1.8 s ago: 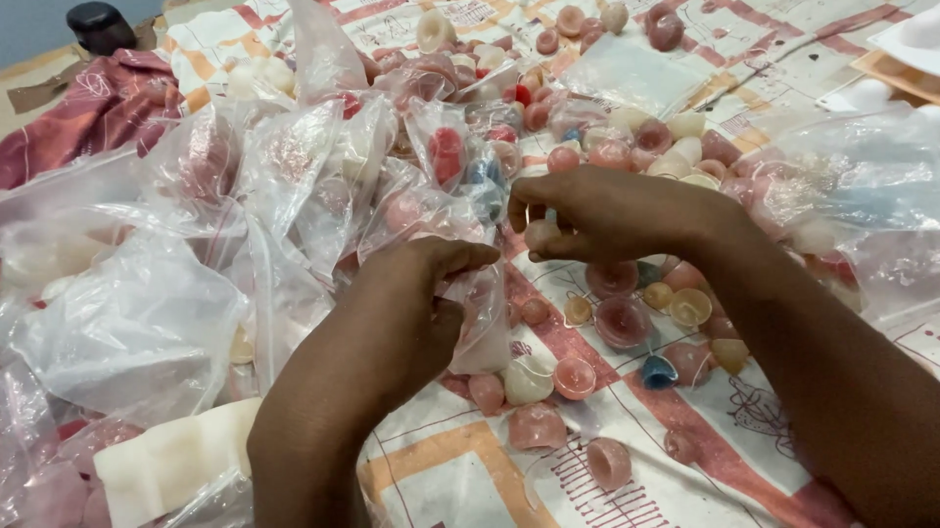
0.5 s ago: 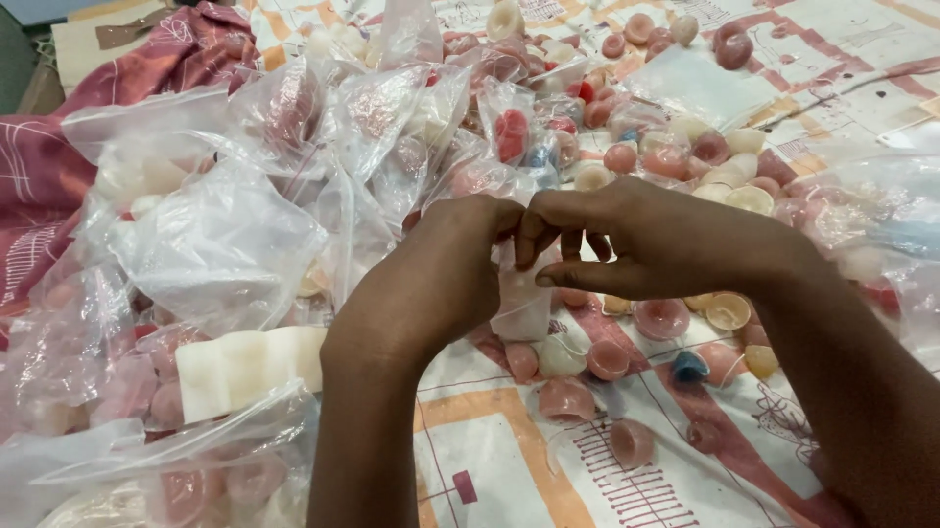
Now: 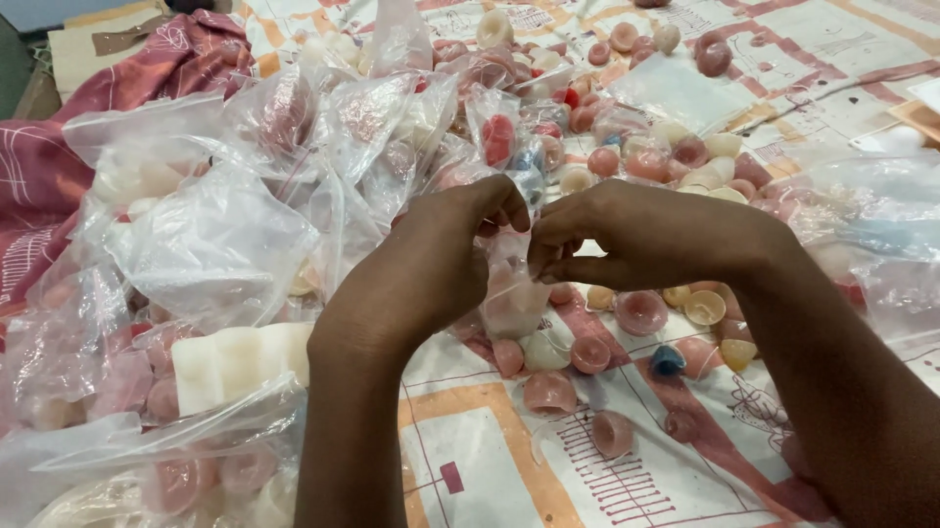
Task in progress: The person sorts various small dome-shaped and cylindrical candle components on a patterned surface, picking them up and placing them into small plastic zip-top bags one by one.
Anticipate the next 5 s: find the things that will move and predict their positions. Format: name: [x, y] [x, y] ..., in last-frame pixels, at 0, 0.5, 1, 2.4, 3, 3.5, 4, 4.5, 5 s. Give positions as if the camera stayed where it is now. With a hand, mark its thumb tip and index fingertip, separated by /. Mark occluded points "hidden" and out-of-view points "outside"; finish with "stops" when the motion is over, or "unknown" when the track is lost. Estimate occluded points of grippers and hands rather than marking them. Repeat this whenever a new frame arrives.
small zip bag of cream and pink candles: [511, 290] [528, 297] [529, 295] [487, 334] [451, 344] hidden hidden hidden hidden
zip bag of pink dome candles: [485, 201] [485, 201] [485, 201] [485, 201] [485, 201] [485, 201] [485, 201] [493, 246] [529, 249]
left hand: [480, 256]/[521, 223] [504, 260]/[508, 259] [507, 275]/[507, 274] [470, 310]/[464, 304] [358, 211]/[345, 156] [412, 293]/[404, 241] [455, 320]/[434, 251] [446, 306]/[445, 253] [516, 172]/[520, 161]
right hand: [552, 282]/[534, 269] [578, 268]/[574, 244] [597, 279]/[595, 254] [537, 304]/[505, 233] [461, 373]/[438, 345] [299, 516]/[254, 453] [560, 237]/[553, 214] [575, 235]/[569, 211] [562, 264]/[543, 154]

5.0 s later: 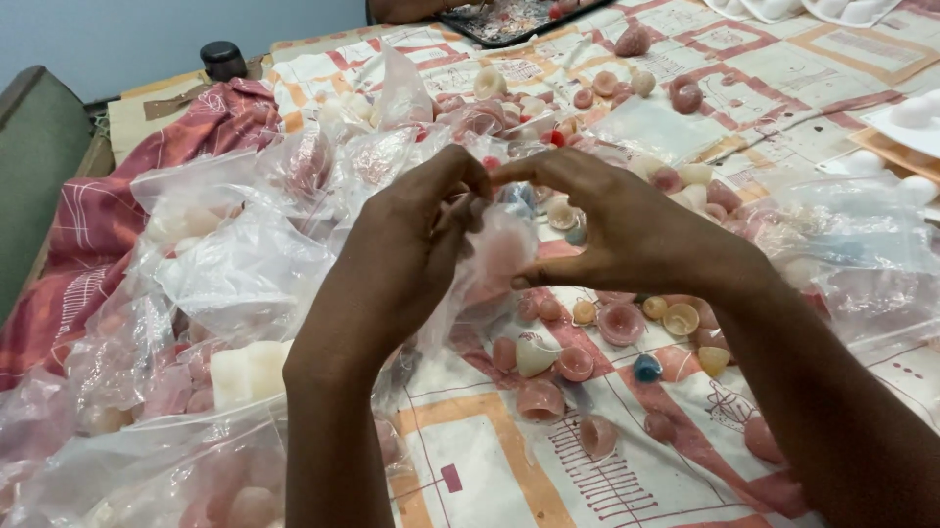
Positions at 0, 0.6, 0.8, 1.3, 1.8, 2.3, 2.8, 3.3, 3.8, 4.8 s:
zip bag of pink dome candles: [488, 267] [524, 308] [527, 308] [548, 321] [549, 333] [557, 329] [552, 316] [529, 313] [513, 322] [498, 332]
left hand: [473, 205]/[477, 196] [479, 296]/[479, 256] [491, 292]/[495, 247] [535, 286]/[527, 262] [571, 308]/[539, 264] [542, 296]/[548, 257] [540, 302]/[542, 276] [512, 281]/[503, 258] [503, 300]/[487, 232] [471, 263]/[481, 267]
right hand: [523, 280]/[503, 189] [550, 270]/[558, 262] [565, 267]/[589, 255] [614, 300]/[588, 257] [613, 302]/[586, 259] [595, 283]/[555, 259] [605, 294]/[576, 252] [593, 272]/[591, 260] [579, 283]/[549, 263] [540, 296]/[522, 272]

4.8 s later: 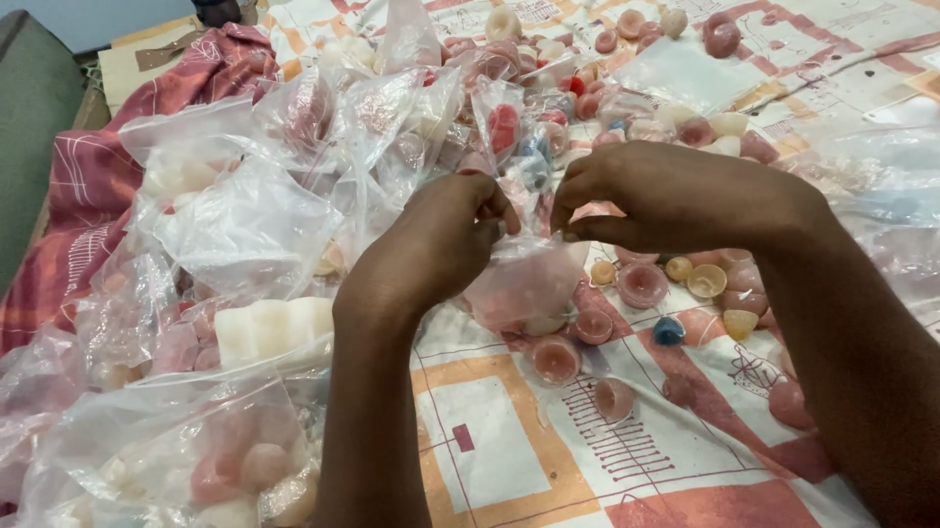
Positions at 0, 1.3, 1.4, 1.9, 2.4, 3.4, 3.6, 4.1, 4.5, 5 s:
zip bag of pink dome candles: [524, 283] outside outside hidden hidden hidden hidden hidden hidden hidden
zip bag of large pink cup candles: hidden [477, 268] [477, 268] [477, 268] [480, 231] [525, 171] [584, 211] [565, 269] [541, 280] [557, 284]
left hand: [495, 214]/[505, 219] [237, 508]/[234, 508] [232, 516]/[225, 506] [409, 428]/[382, 365] [488, 294]/[457, 245] [493, 235]/[469, 180] [518, 258]/[487, 192] [538, 305]/[536, 289] [494, 260]/[497, 256] [540, 255]/[532, 251]
right hand: [567, 249]/[547, 225] outside outside [538, 441]/[469, 404] [551, 419]/[509, 366] [564, 152]/[556, 165] [596, 117]/[581, 124] [575, 178]/[564, 190] [573, 221]/[555, 220] [562, 232]/[559, 224]

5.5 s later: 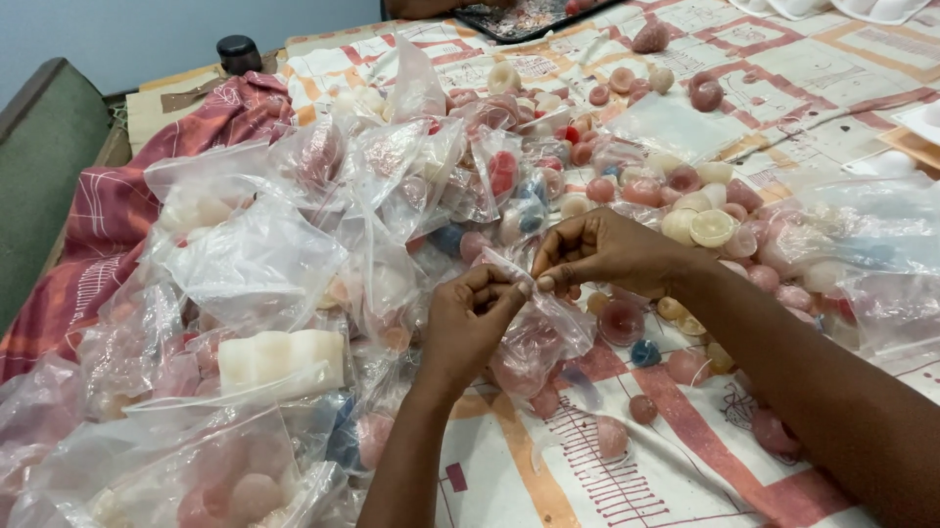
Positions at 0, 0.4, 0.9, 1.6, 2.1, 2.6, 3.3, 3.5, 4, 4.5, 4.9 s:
zip bag of large pink cup candles: [536, 326] [534, 335] [530, 326] [533, 329] [542, 255] [547, 274] [520, 250] [498, 228] [492, 265] [535, 299] [547, 271]
cream cone-shaped candle: hidden hidden hidden hidden hidden hidden [601, 268] [598, 262] [593, 165] [541, 255] [568, 279]
large pink cup candle: hidden hidden hidden hidden [525, 284] [590, 302] [680, 327] stops
left hand: [527, 290]/[527, 290] [529, 289]/[521, 294] [520, 282]/[520, 296] [517, 274]/[519, 273] [550, 303]/[467, 214] [541, 324]/[496, 219] [535, 308]/[480, 229] [517, 292]/[476, 229] [501, 285]/[535, 267] [544, 321]/[555, 288] [556, 325]/[554, 284]
right hand: [548, 286]/[538, 280] [538, 305]/[539, 284] [544, 275]/[540, 281] [557, 322]/[533, 290] [555, 294]/[508, 226] [564, 306]/[549, 271] [645, 269]/[643, 261] [612, 273]/[583, 249] [592, 213]/[586, 160] [585, 300]/[559, 253] [573, 233]/[572, 224]

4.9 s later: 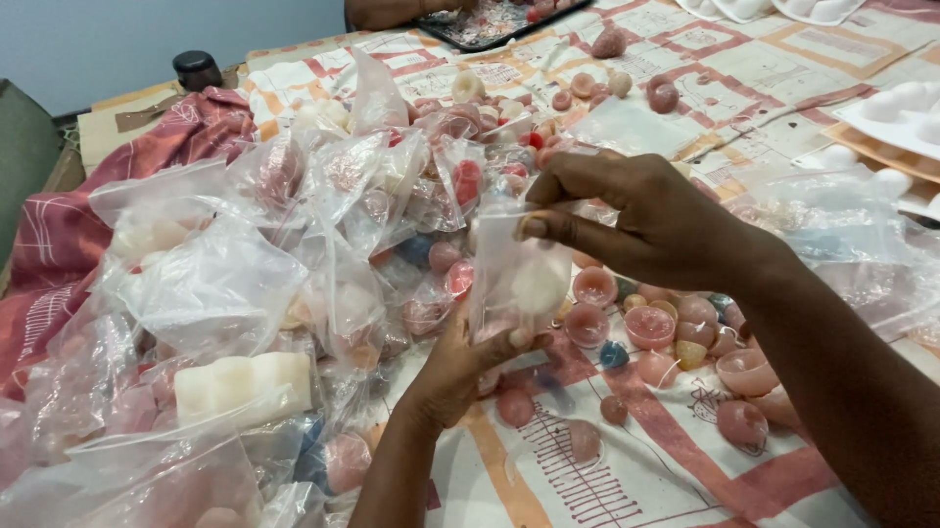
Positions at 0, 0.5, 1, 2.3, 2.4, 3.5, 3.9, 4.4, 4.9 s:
zip bag of large pink cup candles: [519, 279] [528, 264] [506, 264] [502, 269] [511, 261] [496, 285] [497, 284] [559, 288] [539, 309]
cream cone-shaped candle: [539, 286] [556, 292] [491, 308] [485, 308] [493, 306] [515, 310] [517, 309] [592, 299] [534, 326]
left hand: [530, 334]/[528, 290] [511, 304]/[528, 299] [463, 284]/[478, 279] [446, 273]/[475, 270] [445, 274]/[481, 271] [459, 278]/[480, 273] [451, 281]/[481, 273] [477, 291]/[469, 245] [463, 278]/[468, 271]
right hand: [540, 240]/[540, 230] [564, 172]/[564, 174] [612, 226]/[604, 221] [662, 299]/[637, 282] [656, 304]/[642, 285] [553, 229]/[521, 205] [545, 252]/[545, 255] [564, 206]/[542, 210] [562, 256]/[582, 256]

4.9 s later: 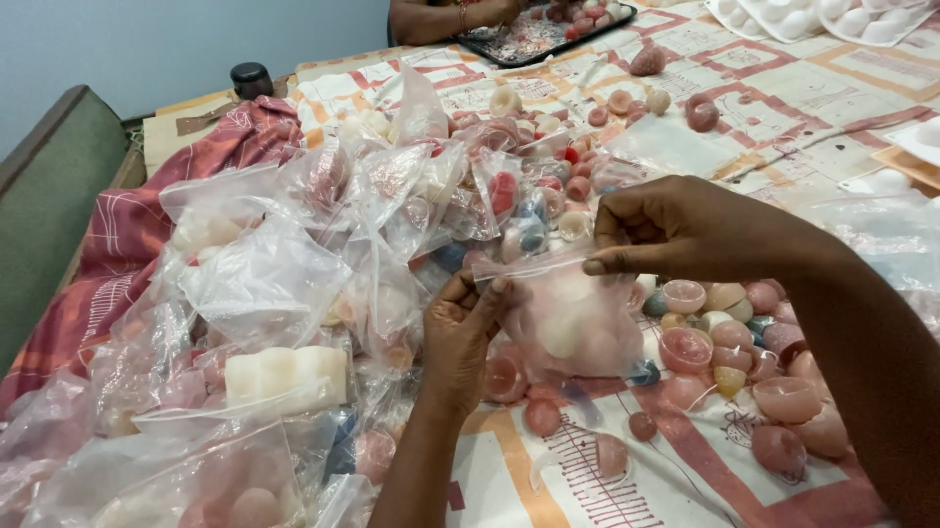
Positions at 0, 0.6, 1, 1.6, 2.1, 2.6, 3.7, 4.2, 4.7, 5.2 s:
zip bag of large pink cup candles: [570, 315] [583, 335] [582, 348] [595, 353] [604, 341] [602, 329] [556, 369] outside hidden hidden
zip bag of red, pink and white candles: hidden hidden hidden [465, 309] [465, 309] [465, 309] [465, 309] [465, 309] [465, 309] [586, 333]
cream dome candle: hidden hidden hidden hidden [597, 284] [676, 273] hidden hidden hidden hidden
left hand: [497, 283]/[501, 276] [531, 296]/[533, 284] [552, 301]/[559, 270] [590, 321]/[580, 307] [562, 305]/[557, 293] [553, 303]/[550, 292] [476, 319]/[484, 287] outside [402, 353]/[401, 305] [516, 320]/[508, 280]
right hand: [595, 265]/[614, 265] [591, 296]/[581, 299] [595, 339]/[576, 313] [602, 328]/[589, 313] [619, 316]/[600, 274] [669, 255]/[675, 226] [592, 286]/[591, 249] outside outside [580, 325]/[576, 280]

